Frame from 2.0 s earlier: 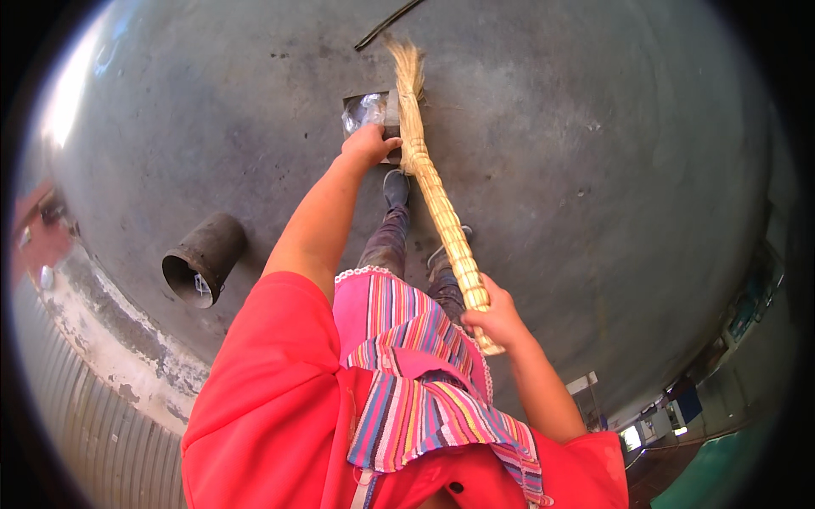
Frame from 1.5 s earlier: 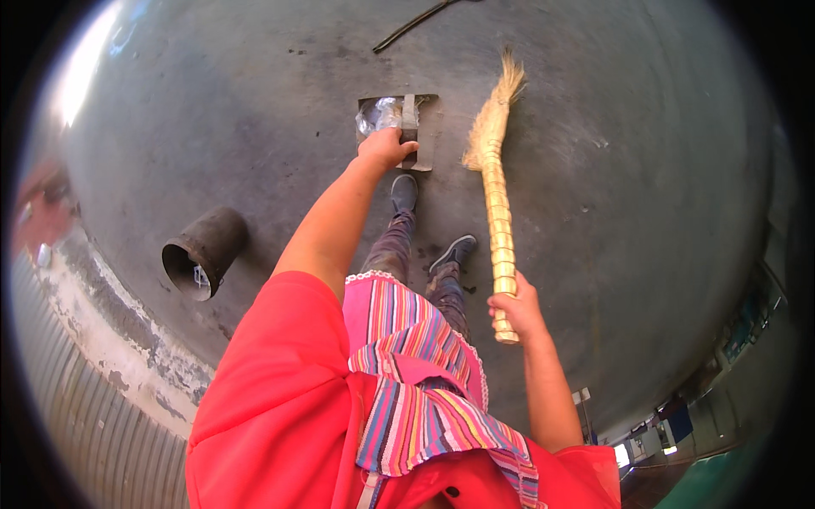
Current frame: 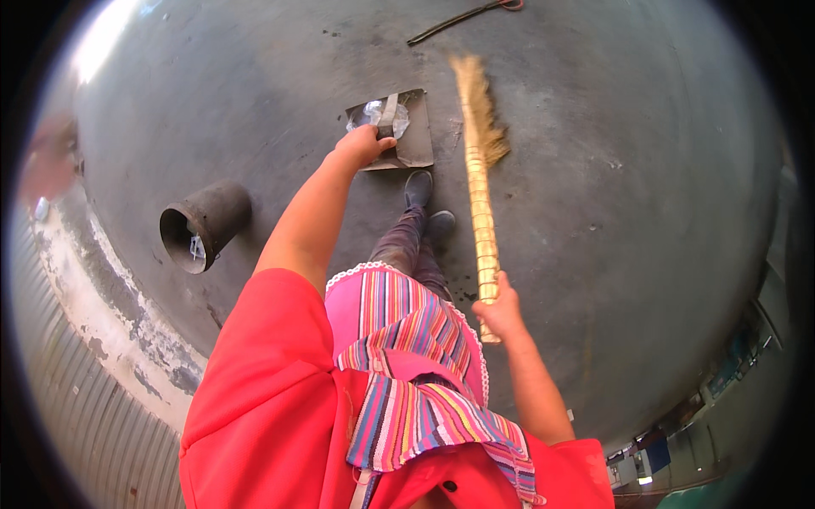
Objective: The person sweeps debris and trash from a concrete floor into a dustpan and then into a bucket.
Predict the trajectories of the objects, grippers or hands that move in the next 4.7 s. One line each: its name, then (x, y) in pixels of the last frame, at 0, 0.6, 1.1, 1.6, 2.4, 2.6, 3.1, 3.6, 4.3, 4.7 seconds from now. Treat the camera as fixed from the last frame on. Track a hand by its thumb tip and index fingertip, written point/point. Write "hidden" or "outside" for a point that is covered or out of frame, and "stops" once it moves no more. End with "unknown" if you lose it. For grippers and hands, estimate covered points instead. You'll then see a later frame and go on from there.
straw broom: (479, 185) (537, 205) (373, 223) (405, 199) (310, 293) (303, 291) (312, 273) (328, 251) (296, 257) (323, 61)
metal dustpan: (393, 129) (388, 149) (332, 180) (305, 203) (201, 381) (190, 397) (187, 361) (188, 310) (179, 353) (167, 377)
crumpled clear plastic bag: (382, 118) (388, 134) (330, 169) (292, 199) (198, 386) (192, 405) (180, 366) (180, 329) (187, 336) (163, 353)
left hand: (394, 141)/(373, 142) (382, 146)/(362, 149) (329, 181)/(317, 187) (296, 217)/(290, 224) (167, 393)/(179, 390) (152, 413)/(165, 412) (146, 347)/(158, 353) (161, 248)/(164, 250) (143, 336)/(151, 346) (131, 377)/(141, 389)
right hand: (480, 303)/(498, 274) (533, 330)/(547, 299) (429, 348)/(438, 314) (439, 319)/(454, 283) (432, 400)/(427, 375) (426, 391)/(421, 362) (429, 387)/(429, 364) (421, 382)/(431, 359) (386, 360)/(383, 352) (391, 118)/(397, 118)

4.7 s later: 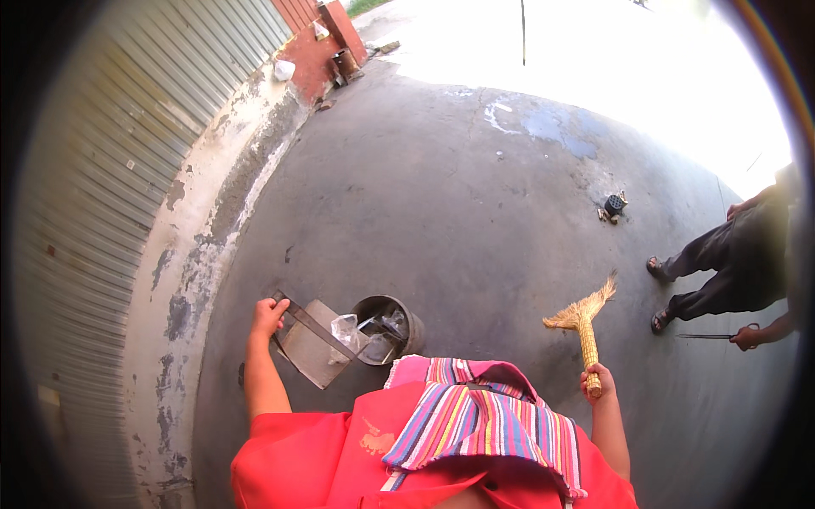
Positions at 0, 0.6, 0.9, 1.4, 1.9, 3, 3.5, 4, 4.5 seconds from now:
straw broom: (586, 331) (589, 296) (608, 277) (629, 260) (642, 254) (670, 175) (647, 188) (650, 156) (646, 169)
metal dustpan: (318, 344) (372, 282) (422, 213) (484, 159) (553, 147) (583, 168) (588, 169) (588, 168) (590, 163)
crumpled clear plastic bag: (344, 333) (365, 299) (411, 228) (478, 167) (547, 150) hidden (582, 172) (582, 170) (580, 158)
left hand: (286, 299)/(277, 314) (263, 256)/(261, 272) (341, 188)/(336, 203) (442, 120)/(434, 131) (536, 121)/(529, 125) (581, 170)/(572, 172) (579, 168)/(571, 169) (580, 167)/(571, 169) (593, 167)/(588, 170)
right hand: (590, 367)/(589, 368) (615, 330)/(610, 334) (632, 305)/(630, 311) (645, 291)/(643, 296) (653, 286)/(653, 289) (676, 194)/(678, 199) (651, 214)/(657, 214) (668, 181)/(668, 176) (682, 187)/(678, 189)

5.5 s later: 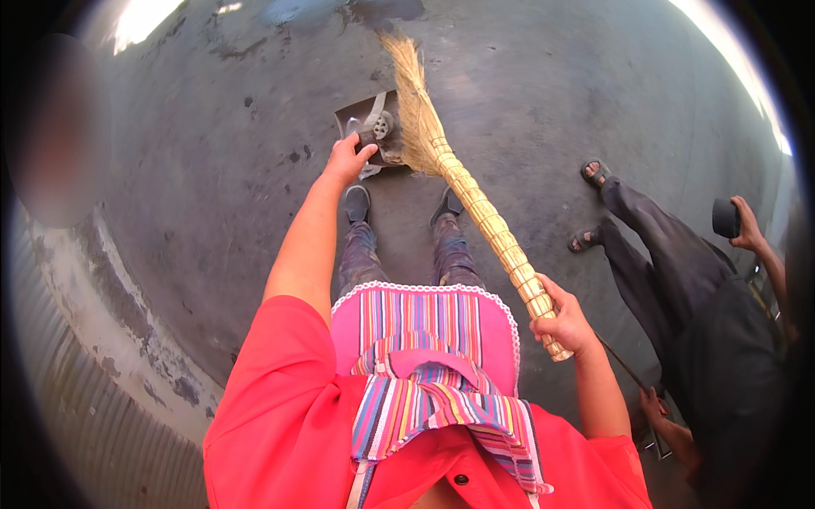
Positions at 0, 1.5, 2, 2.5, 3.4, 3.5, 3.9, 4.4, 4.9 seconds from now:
straw broom: (458, 178) (421, 174) (365, 188) (412, 112) (354, 193) (331, 221) (271, 253) (258, 282) (266, 316)
metal dustpan: (374, 131) (337, 146) (317, 143) (309, 156) (287, 237) (283, 239) (285, 262) (294, 301) (293, 357)
crumpled clear plastic bag: (354, 129) (311, 146) (306, 137) (289, 163) (302, 262) (301, 262) (312, 276) (318, 309) (318, 354)
broken honeycomb coal briquette: (381, 125) (348, 136) (340, 138) (332, 141) (305, 220) (304, 218) (310, 231) (315, 278) (315, 311)
left hand: (374, 147)/(366, 147) (329, 164)/(318, 166) (328, 155)/(318, 155) (308, 178)/(303, 180) (279, 249)/(283, 258) (279, 251)/(283, 260) (292, 278)/(297, 280) (296, 317)/(306, 318) (302, 375)/(307, 370)
right hand: (535, 323)/(531, 278) (494, 314)/(503, 265) (403, 323)/(422, 282) (488, 256)/(499, 199) (443, 283)/(442, 232) (428, 300)/(421, 253) (384, 311)/(359, 261) (301, 277)/(280, 261) (323, 349)/(294, 302)

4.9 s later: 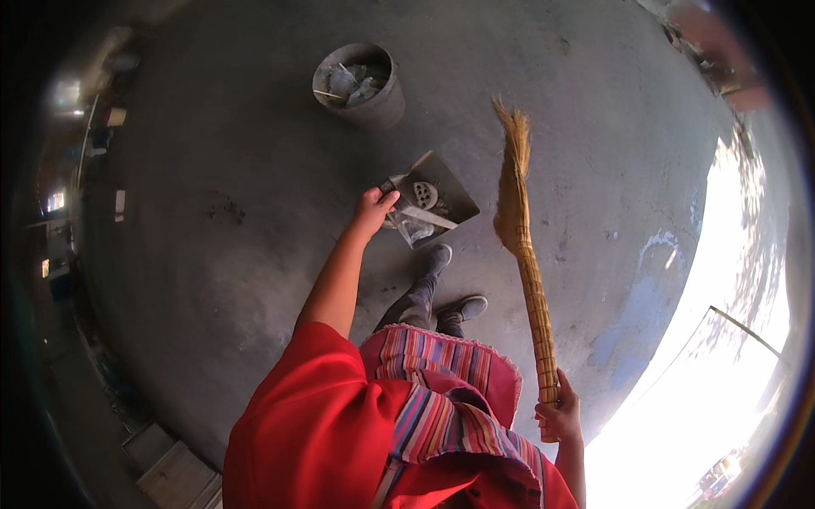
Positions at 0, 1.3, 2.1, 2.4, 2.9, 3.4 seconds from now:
straw broom: (527, 261) (481, 103) (432, 151) (433, 152) (422, 57) (412, 43)
metal dustpan: (430, 200) (319, 52) (335, 63) (337, 64) (315, 45) (318, 29)
crumpled clear plastic bag: (415, 228) (298, 60) (342, 51) (349, 45) (346, 27) (363, 14)
left hand: (397, 193)/(397, 198) outside outside outside outside outside
right hand: (540, 407)/(557, 370) (482, 192)/(503, 185) (393, 234)/(414, 235) (388, 233)/(413, 234) (365, 172)/(416, 155) (418, 162)/(446, 139)

